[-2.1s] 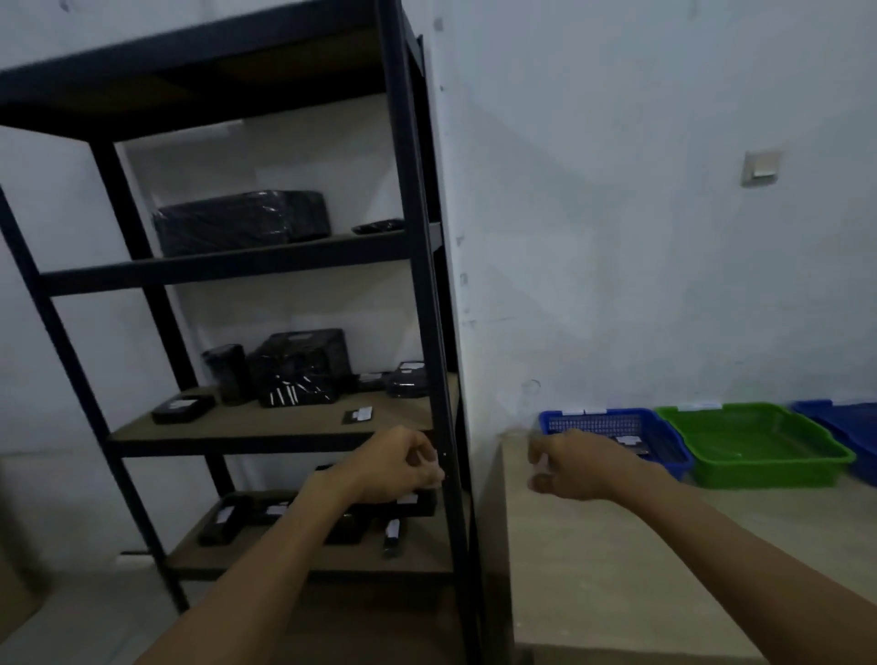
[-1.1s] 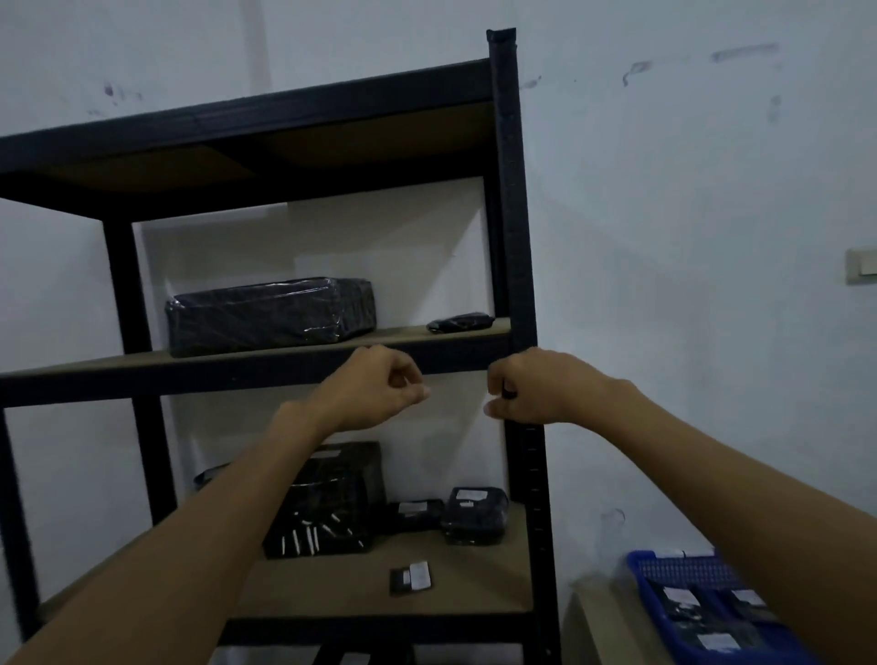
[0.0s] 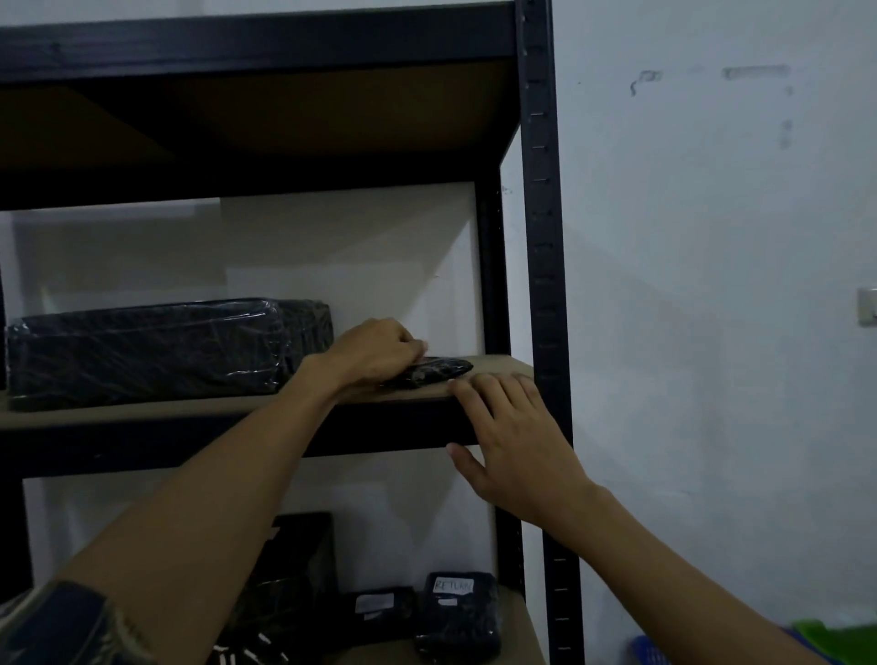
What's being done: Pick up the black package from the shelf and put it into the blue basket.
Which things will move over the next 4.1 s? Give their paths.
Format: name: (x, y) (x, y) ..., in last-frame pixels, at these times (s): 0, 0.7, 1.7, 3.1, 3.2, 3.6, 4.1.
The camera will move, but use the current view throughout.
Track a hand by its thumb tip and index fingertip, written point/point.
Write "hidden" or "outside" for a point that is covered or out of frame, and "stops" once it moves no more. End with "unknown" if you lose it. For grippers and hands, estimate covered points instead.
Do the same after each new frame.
flat black plastic pouch with RETURN label: (428, 370) (396, 338) (374, 339) outside outside hidden hidden
left hand: (424, 343)/(415, 359) (380, 332)/(366, 323) (381, 343)/(374, 325) outside outside unknown
right hand: (448, 442)/(460, 391) (448, 441)/(460, 390) (448, 443)/(461, 390) outside outside unknown

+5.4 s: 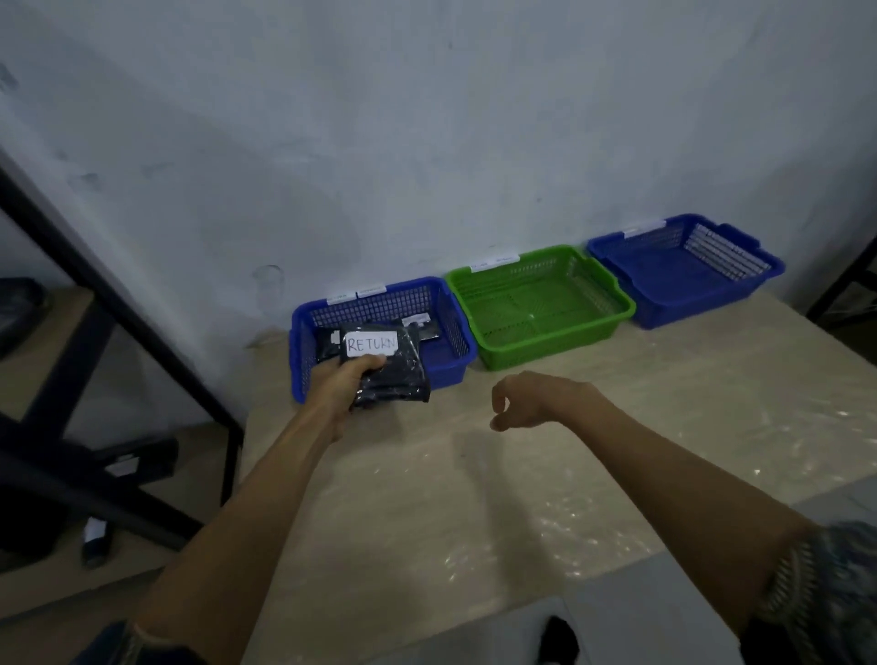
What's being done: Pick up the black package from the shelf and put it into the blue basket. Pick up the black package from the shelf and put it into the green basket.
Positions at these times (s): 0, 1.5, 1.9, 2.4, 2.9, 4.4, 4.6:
flat black plastic pouch with RETURN label: (385, 362) (424, 392) (428, 391) (425, 392) (430, 386) (427, 342) (427, 342)
left hand: (385, 360)/(379, 351) (436, 351)/(425, 350) (439, 350)/(411, 352) (447, 363)/(425, 369) (436, 351)/(426, 356) (322, 475)/(303, 464) (169, 592)/(149, 589)
right hand: (491, 422)/(507, 415) (463, 349)/(475, 331) (463, 349)/(474, 330) (463, 348)/(475, 330) (464, 349)/(475, 331) (442, 458)/(449, 427) (351, 533)/(369, 484)

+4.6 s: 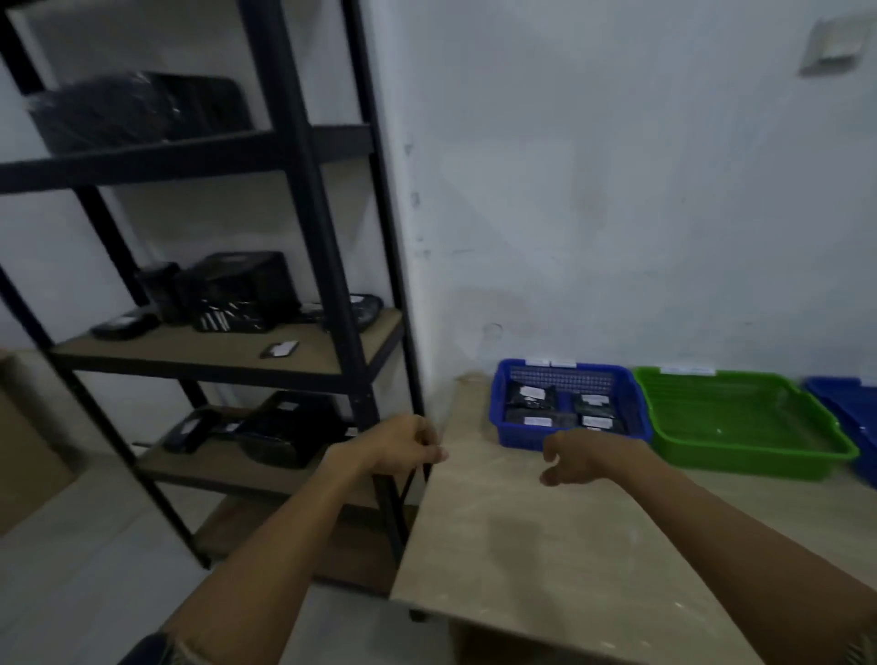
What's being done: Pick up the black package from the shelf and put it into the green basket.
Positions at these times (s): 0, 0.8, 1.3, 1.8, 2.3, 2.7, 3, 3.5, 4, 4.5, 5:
small square black box with RETURN label: (125, 325) (125, 325) (125, 325) (125, 325) (125, 325) (125, 325) (125, 325) (146, 339) (143, 334) (139, 334) (120, 395)
left hand: (448, 451)/(434, 450) (94, 478)/(96, 476) (52, 414)/(58, 414) (52, 375)/(53, 379) (82, 346)/(79, 349) (94, 342)/(97, 335) (100, 345)/(101, 344) (97, 345)/(101, 344) (92, 350)/(103, 341) (95, 353)/(104, 343) (56, 436)/(82, 437)
right hand: (541, 476)/(554, 461) (196, 463)/(221, 449) (131, 406)/(156, 397) (98, 372)/(121, 368) (113, 355)/(134, 345) (113, 348)/(146, 343) (95, 337)/(128, 316) (106, 327)/(157, 328) (117, 337)/(139, 325) (112, 337)/(135, 328) (86, 393)/(124, 385)

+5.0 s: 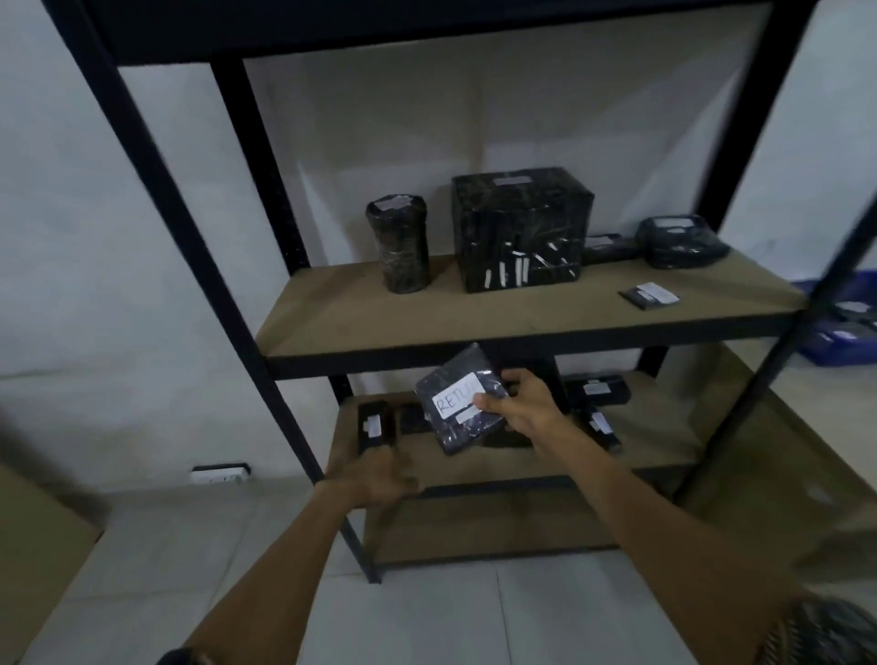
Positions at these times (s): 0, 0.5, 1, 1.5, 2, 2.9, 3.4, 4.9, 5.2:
small square black box with RETURN label: (463, 398) (676, 513) outside outside outside outside outside outside outside
left hand: (434, 479)/(406, 472) (563, 596)/(548, 590) (806, 645)/(761, 613) outside outside outside outside outside outside
right hand: (472, 403)/(494, 381) (704, 523)/(713, 510) outside outside outside outside outside outside outside

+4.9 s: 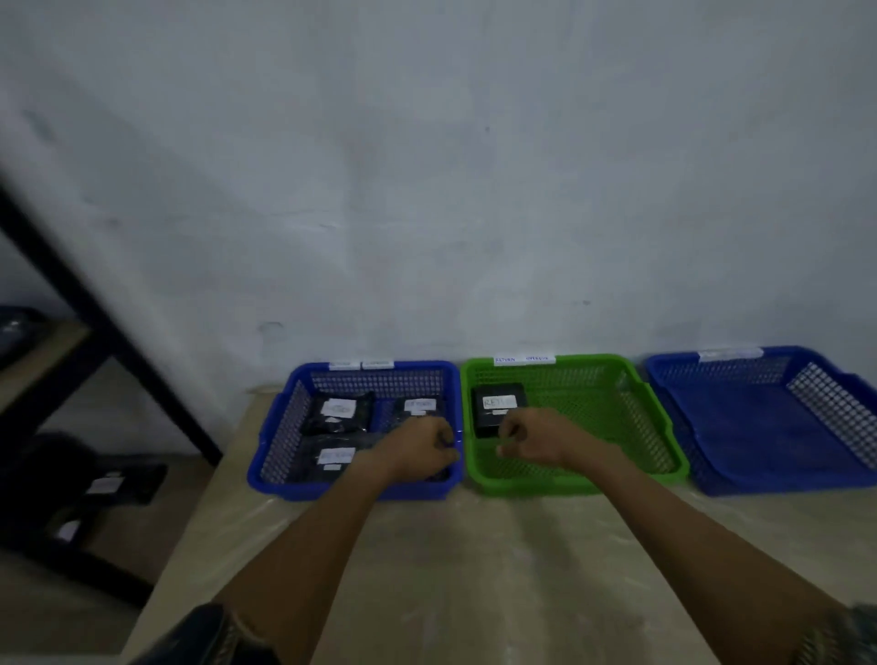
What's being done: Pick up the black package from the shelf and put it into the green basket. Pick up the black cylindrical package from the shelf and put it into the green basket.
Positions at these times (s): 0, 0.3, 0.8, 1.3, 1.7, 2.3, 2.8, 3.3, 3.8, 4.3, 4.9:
left hand: (456, 451)/(449, 443) (369, 581)/(353, 548) outside unknown
right hand: (498, 450)/(506, 438) (462, 582)/(475, 552) outside outside outside outside outside outside outside outside outside

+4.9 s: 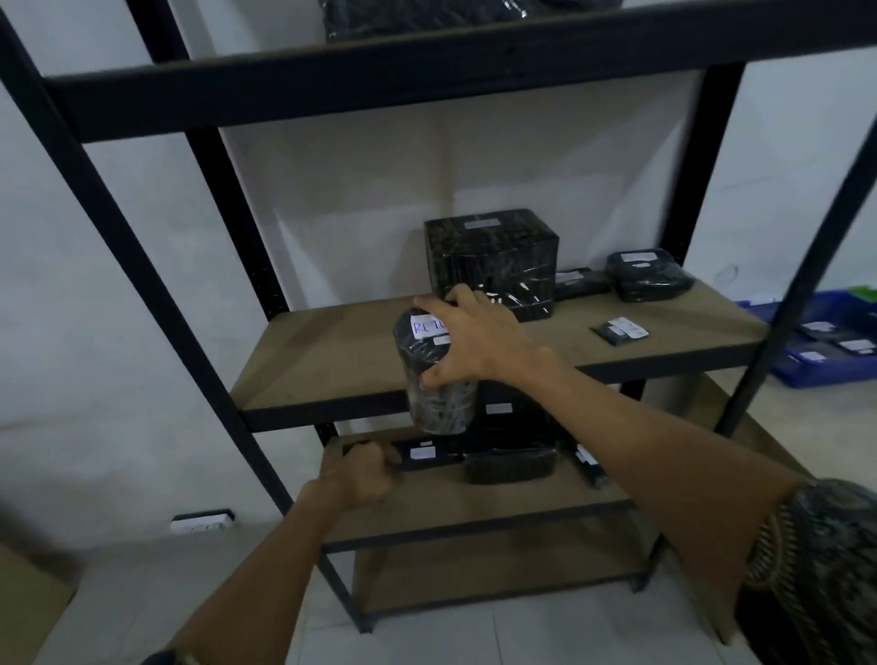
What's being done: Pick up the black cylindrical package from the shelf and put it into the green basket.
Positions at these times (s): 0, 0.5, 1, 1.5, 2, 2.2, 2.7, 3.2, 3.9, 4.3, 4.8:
black wrapped cylindrical package: (438, 372) (599, 509) outside outside outside outside outside outside outside outside outside
left hand: (398, 474)/(401, 473) (517, 602)/(503, 592) outside outside outside outside outside outside outside outside outside
right hand: (419, 380)/(421, 293) (583, 529)/(591, 408) outside outside outside outside outside outside outside outside outside

